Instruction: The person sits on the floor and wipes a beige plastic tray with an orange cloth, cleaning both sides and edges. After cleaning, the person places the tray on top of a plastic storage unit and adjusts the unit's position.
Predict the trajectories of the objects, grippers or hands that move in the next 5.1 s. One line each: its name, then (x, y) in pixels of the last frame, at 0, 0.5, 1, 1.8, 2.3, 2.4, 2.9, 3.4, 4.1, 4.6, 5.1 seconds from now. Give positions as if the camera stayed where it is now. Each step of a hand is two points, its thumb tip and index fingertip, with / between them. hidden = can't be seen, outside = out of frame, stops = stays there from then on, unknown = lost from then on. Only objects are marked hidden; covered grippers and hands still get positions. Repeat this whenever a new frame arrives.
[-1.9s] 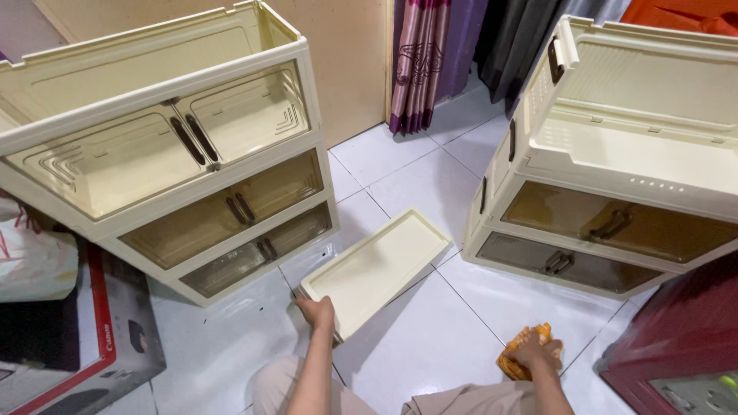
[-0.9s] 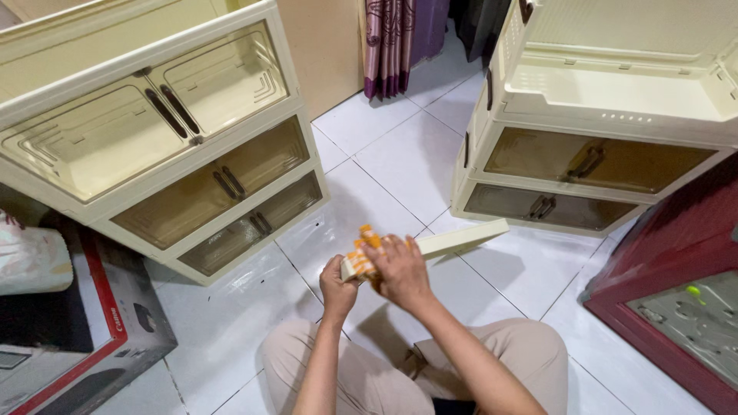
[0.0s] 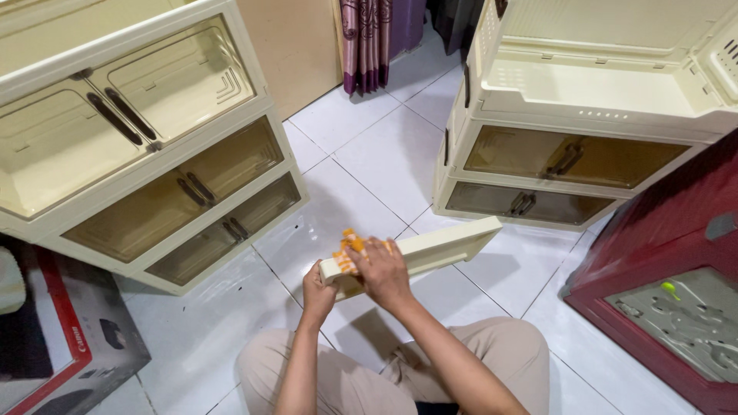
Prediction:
beige plastic tray: (419, 254) (420, 263) (425, 266) (417, 283) (415, 281) (415, 284) (416, 284) (413, 290) (426, 287) (419, 266) (427, 273)
orange checkered cloth: (353, 252) (405, 216) (362, 205) (336, 306) (350, 313) (350, 309) (355, 249) (414, 264) (377, 267) (368, 298) (405, 291)
left hand: (337, 282)/(337, 263) (334, 258)/(348, 263) (350, 254)/(362, 243) (336, 255)/(349, 254) (335, 257)/(334, 243) (335, 260)/(335, 247) (355, 269)/(334, 251) (352, 279)/(336, 256) (345, 266)/(345, 254) (339, 255)/(334, 241) (346, 263)/(341, 249)
right hand: (356, 271)/(349, 246) (413, 238)/(404, 218) (369, 228)/(357, 210) (367, 322)/(346, 324) (373, 313)/(352, 302) (363, 305)/(349, 296) (363, 246)/(365, 242) (425, 265)/(429, 259) (373, 266)/(376, 254) (366, 301)/(351, 289) (400, 308)/(393, 300)

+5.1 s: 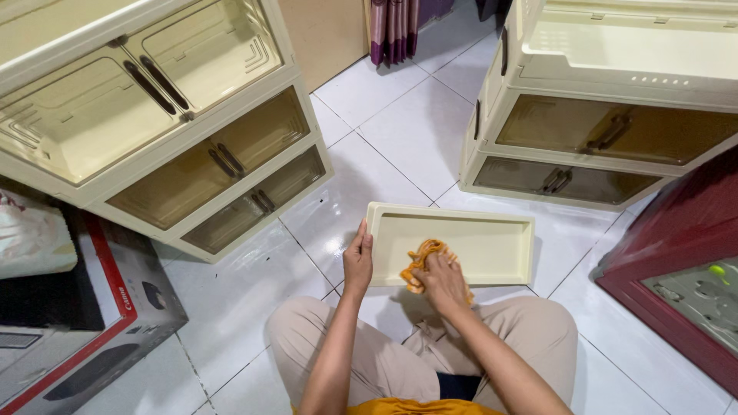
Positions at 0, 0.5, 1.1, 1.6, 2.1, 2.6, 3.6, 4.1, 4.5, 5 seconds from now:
beige plastic tray: (451, 247) (431, 246) (441, 251) (441, 248) (437, 243) (428, 246) (431, 259) (428, 253) (432, 258) (432, 259)
orange checkered cloth: (427, 264) (441, 232) (381, 243) (383, 247) (388, 282) (458, 260) (405, 226) (429, 221) (397, 215) (468, 235)
left hand: (370, 233)/(364, 220) (351, 235)/(348, 222) (358, 241)/(355, 223) (361, 240)/(358, 223) (355, 237)/(352, 221) (345, 235)/(341, 222) (363, 249)/(345, 227) (357, 252)/(342, 226) (355, 256)/(347, 233) (359, 258)/(352, 234)
right hand: (422, 281)/(414, 272) (441, 251)/(438, 236) (375, 238)/(379, 228) (377, 237)/(382, 217) (383, 286)/(371, 263) (451, 271)/(442, 261) (402, 245)/(395, 229) (433, 228)/(429, 212) (370, 224)/(362, 205) (459, 233)/(450, 218)

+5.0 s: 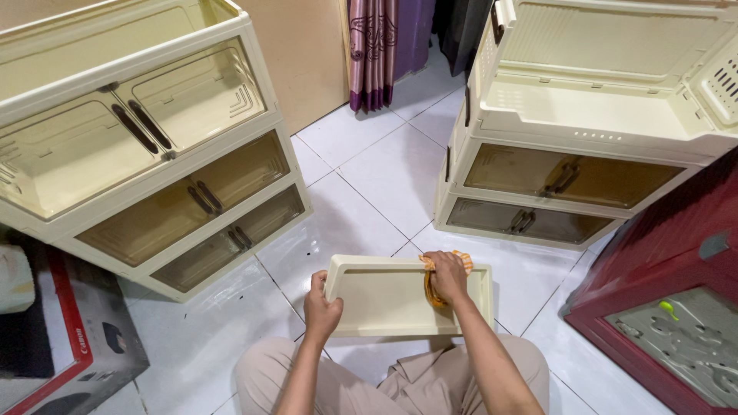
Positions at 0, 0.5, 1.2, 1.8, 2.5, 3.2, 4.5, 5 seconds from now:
beige plastic tray: (408, 297) (390, 288) (381, 289) (382, 284) (383, 278) (400, 263) (403, 282) (398, 288)
orange checkered cloth: (444, 272) (439, 249) (464, 249) (476, 241) (468, 272) (488, 277) (491, 256) (472, 280)
left hand: (336, 297)/(330, 273) (387, 272)/(373, 240) (390, 277)/(365, 268) (393, 275)/(368, 265) (389, 270)/(363, 259) (321, 259)/(265, 254) (326, 276)/(327, 290) (327, 272)/(327, 274)
right hand: (436, 270)/(426, 255) (402, 260)/(398, 247) (465, 248)/(455, 234) (481, 241)/(500, 222) (472, 269)/(493, 261) (504, 271)/(510, 262) (506, 249)/(523, 253) (453, 280)/(472, 268)

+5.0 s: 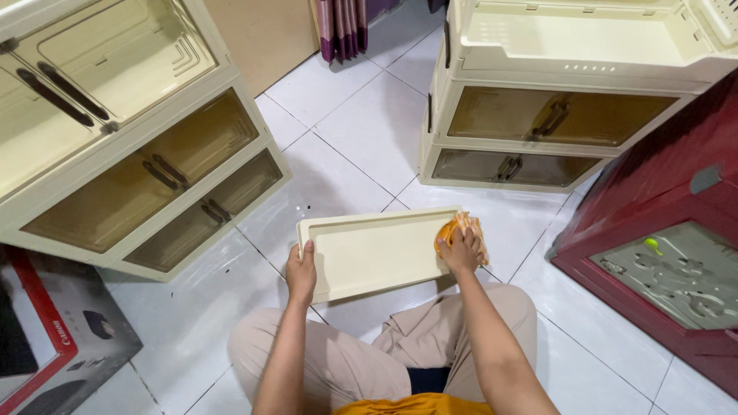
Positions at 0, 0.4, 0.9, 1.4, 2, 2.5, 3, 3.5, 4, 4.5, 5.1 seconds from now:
beige plastic tray: (384, 252) (387, 252) (395, 248) (398, 243) (397, 244) (387, 239) (390, 240) (388, 240) (394, 252) (400, 247) (403, 248)
orange checkered cloth: (460, 236) (458, 238) (427, 232) (342, 264) (465, 238) (471, 241) (454, 253) (380, 293) (437, 239) (346, 284) (415, 233)
left hand: (309, 242)/(310, 244) (315, 239)/(316, 238) (320, 235)/(320, 228) (320, 237)/(317, 233) (316, 243)/(312, 240) (311, 241)/(306, 239) (313, 244)/(307, 239) (308, 243)/(307, 242) (317, 244)/(320, 245) (316, 244)/(322, 247) (318, 234)/(328, 232)
right hand: (440, 238)/(460, 224) (441, 248)/(447, 223) (416, 237)/(431, 218) (341, 291)/(331, 277) (457, 249)/(459, 247) (459, 251)/(455, 232) (444, 264)/(441, 259) (397, 284)/(383, 278) (420, 252)/(429, 227) (348, 292)/(330, 276) (417, 243)/(413, 229)

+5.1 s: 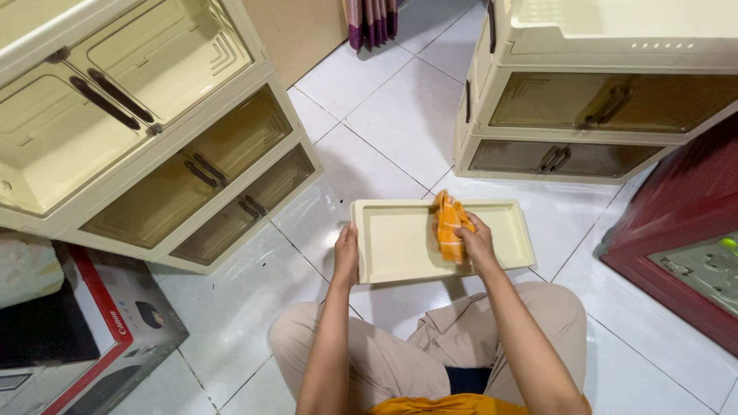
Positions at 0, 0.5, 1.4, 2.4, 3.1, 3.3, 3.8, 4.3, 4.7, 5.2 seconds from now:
beige plastic tray: (438, 241) (449, 243) (464, 251) (445, 262) (458, 261) (459, 262) (463, 261) (432, 256) (431, 238) (411, 272)
orange checkered cloth: (451, 226) (392, 237) (399, 246) (447, 270) (451, 236) (480, 236) (429, 238) (526, 240) (532, 210) (518, 211)
left hand: (352, 225)/(361, 223) (359, 241)/(370, 236) (374, 238)/(388, 231) (381, 244)/(369, 230) (370, 251)/(371, 241) (371, 251)/(371, 240) (363, 251)/(365, 240) (349, 245)/(349, 231) (416, 246)/(404, 208) (474, 246)/(468, 232)
right hand: (453, 236)/(449, 222) (385, 263)/(381, 241) (379, 264)/(377, 241) (463, 273)/(451, 252) (441, 256)/(433, 226) (469, 253)/(463, 225) (415, 254)/(409, 228) (535, 254)/(535, 230) (536, 221)/(534, 203) (530, 221)/(542, 200)

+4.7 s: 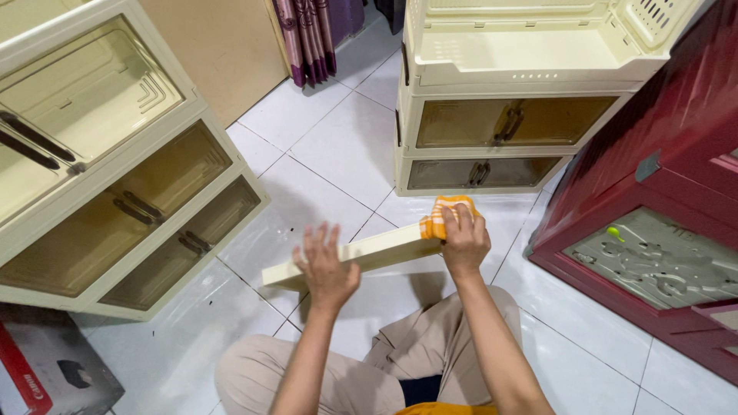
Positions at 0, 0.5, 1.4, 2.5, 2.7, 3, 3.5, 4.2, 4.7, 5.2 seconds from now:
beige plastic tray: (363, 252) (346, 287) (399, 240) (377, 249) (379, 252) (400, 238) (424, 241) (400, 255) (396, 256) (402, 259)
orange checkered cloth: (447, 216) (433, 217) (530, 199) (388, 212) (385, 215) (453, 186) (399, 205) (382, 241) (392, 241) (350, 259)
left hand: (351, 262)/(333, 227) (403, 254)/(395, 242) (389, 220)/(382, 195) (381, 219)/(373, 212) (385, 224)/(372, 215) (378, 223)/(369, 219) (363, 244)/(354, 219) (328, 268)/(325, 269) (322, 273)/(318, 276) (320, 278)/(318, 276)
right hand: (453, 224)/(447, 209) (445, 225)/(450, 205) (538, 203)/(552, 190) (401, 224)/(400, 210) (398, 225)/(402, 203) (446, 198)/(471, 171) (414, 212)/(419, 181) (393, 242)/(391, 224) (392, 261)/(388, 232) (369, 268)/(354, 246)

